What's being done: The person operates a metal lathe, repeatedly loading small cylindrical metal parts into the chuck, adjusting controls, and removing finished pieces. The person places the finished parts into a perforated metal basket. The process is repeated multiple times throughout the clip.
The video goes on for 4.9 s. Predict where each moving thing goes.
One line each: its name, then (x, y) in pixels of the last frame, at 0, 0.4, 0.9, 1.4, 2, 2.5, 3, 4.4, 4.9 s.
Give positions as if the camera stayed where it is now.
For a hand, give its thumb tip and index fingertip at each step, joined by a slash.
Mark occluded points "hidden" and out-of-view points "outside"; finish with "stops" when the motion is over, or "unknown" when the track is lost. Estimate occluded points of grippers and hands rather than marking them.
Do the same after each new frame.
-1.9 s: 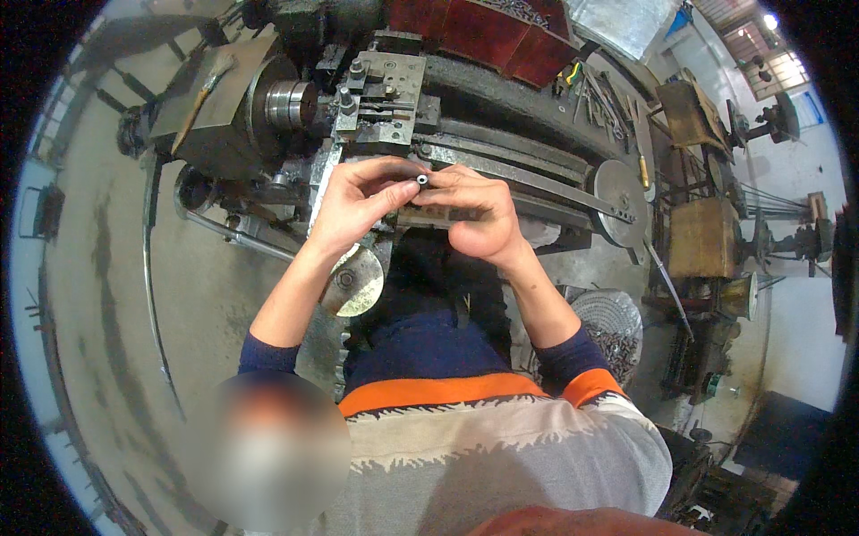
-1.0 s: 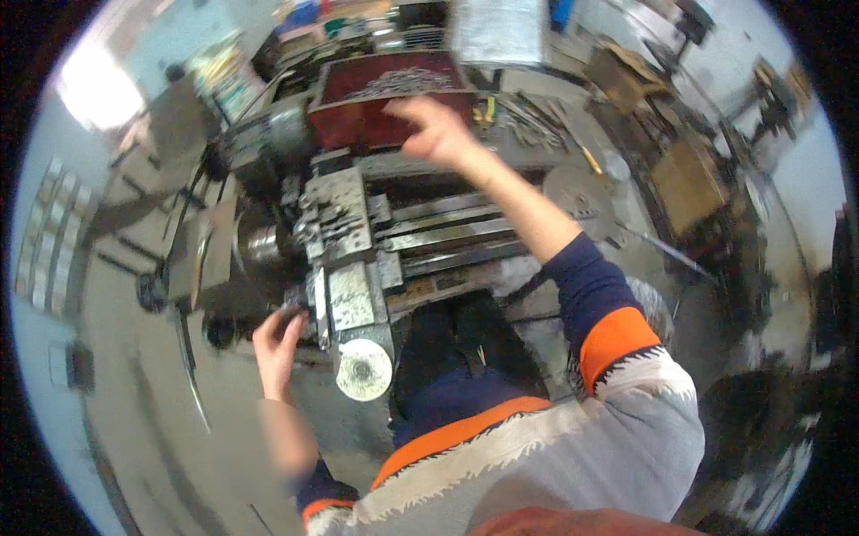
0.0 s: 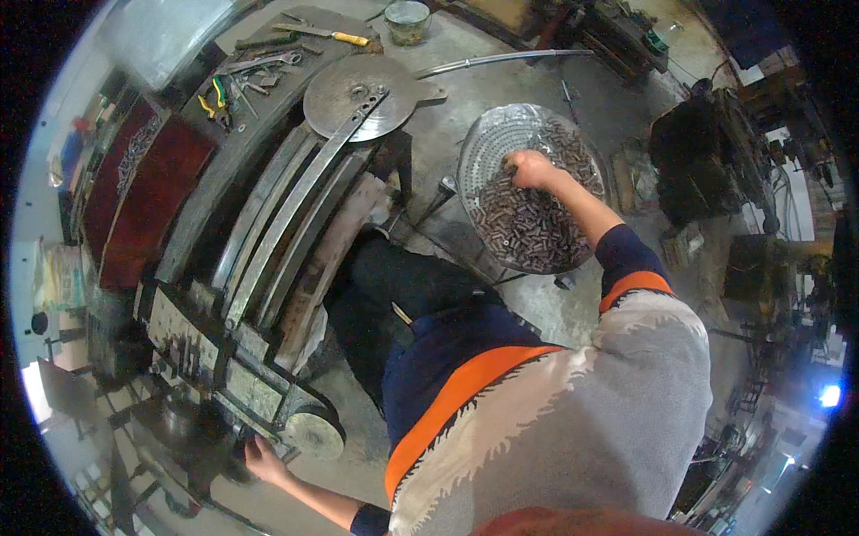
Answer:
small cylindrical metal part: hidden (503, 161) (350, 193) (246, 374) (183, 404) (186, 383) hidden hidden hidden
long steel collet lever: outside outside outside outside outside (280, 533) outside outside outside
steel lever with large gray disc: (360, 98) (360, 98) (360, 98) (360, 98) (360, 98) (360, 98) (360, 98) (360, 98) (393, 67)
lathe carriage with tool block: (185, 343) (185, 343) (185, 343) (185, 343) (185, 343) (185, 343) (185, 343) (185, 343) (200, 300)
left hand: (256, 436)/(251, 437) (254, 435)/(253, 433) (227, 422)/(219, 414) (249, 380)/(257, 377) (232, 482)/(210, 477) (325, 535)/outside outside (278, 460)/(279, 464) (252, 503)/(248, 503)
right hand: (519, 179)/(511, 171) (508, 175)/(509, 165) (396, 225)/(363, 201) (286, 361)/(257, 377) (197, 394)/(189, 397) (196, 378)/(191, 376) (195, 387)/(190, 380) (421, 111)/(408, 99) (498, 64)/(498, 47)

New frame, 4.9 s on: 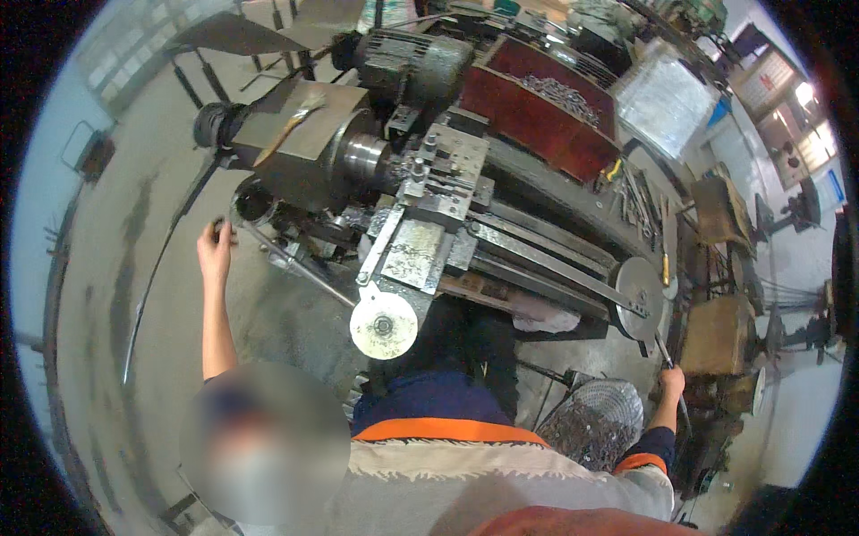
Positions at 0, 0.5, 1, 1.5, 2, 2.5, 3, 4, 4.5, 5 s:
wooden-handled paintbrush: (286, 131) (285, 129) (226, 237) (250, 215) (237, 230) (234, 232) (200, 177) (250, 136) (253, 128) (271, 115)
left hand: (227, 224)/(222, 217) (276, 153)/(266, 139) (216, 248)/(215, 250) (249, 222)/(246, 221) (231, 242)/(227, 243) (216, 242)/(226, 249) (180, 195)/(191, 195) (229, 158)/(228, 149) (227, 148)/(227, 140) (246, 127)/(245, 118)

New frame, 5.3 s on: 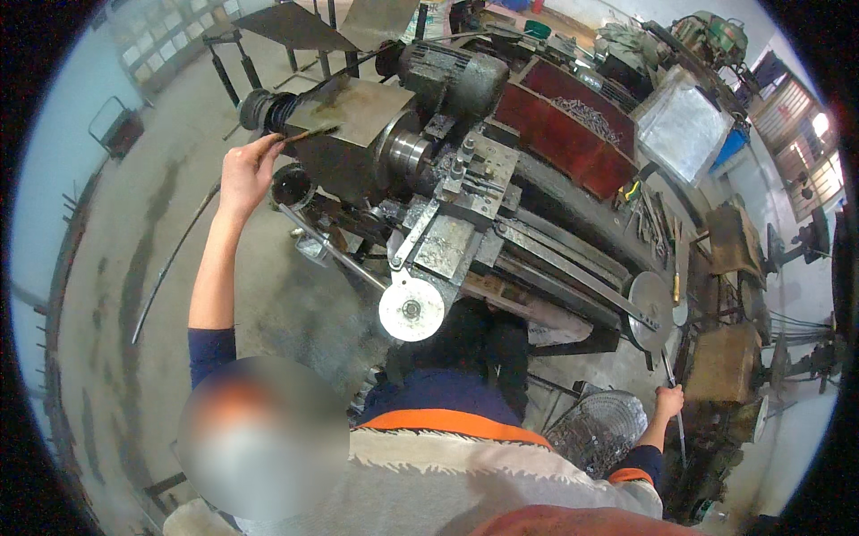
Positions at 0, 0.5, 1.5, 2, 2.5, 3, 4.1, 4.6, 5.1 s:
wooden-handled paintbrush: (306, 134) (414, 176) (368, 125) (348, 126) stops
left hand: (278, 147)/(279, 139) (400, 179)/(397, 176) (351, 136)/(348, 128) (343, 148)/(334, 128) (287, 223)/(287, 221) (306, 211)/(303, 210) (296, 212)/(301, 217) (251, 267)/(253, 271) (244, 295)/(248, 294)
right hand: (665, 392)/(676, 390) (666, 393)/(675, 390) (664, 394)/(674, 391) (665, 391)/(676, 389) (669, 409)/(676, 408) (640, 442)/(645, 444) (646, 415)/(657, 416) (666, 403)/(670, 410) (644, 428)/(648, 436)

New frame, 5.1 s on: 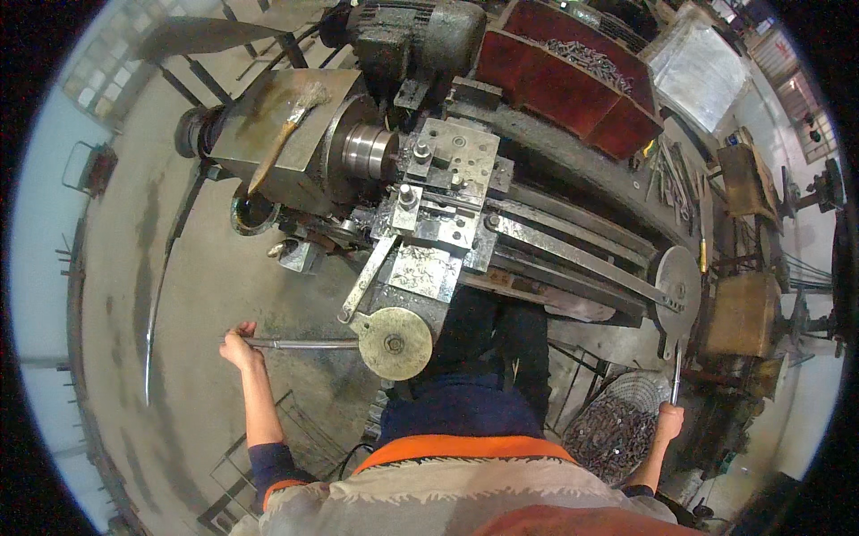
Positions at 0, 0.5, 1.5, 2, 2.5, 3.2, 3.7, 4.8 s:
small cylindrical metal part: hidden hidden hidden hidden hidden hidden (363, 203) (398, 149)
long steel collet lever: (166, 257) (166, 257) (166, 257) (166, 257) (166, 257) (198, 280) (187, 300) (187, 300)
lathe carriage with tool block: (447, 181) (451, 179) (446, 199) stops
left hand: (234, 328)/(238, 326) (232, 325)/(236, 321) (294, 243)/(284, 245) (291, 247)/(284, 242) (172, 255)/(164, 249) (208, 314)/(197, 325) (337, 193)/(375, 214) (181, 319)/(178, 304)
right hand: (668, 406)/(672, 412) (667, 387)/(679, 382) (657, 380)/(669, 371) (696, 326)/(703, 314) (452, 150)/(435, 136) (400, 156)/(408, 148) (405, 265)/(373, 218) (408, 157)/(404, 149)

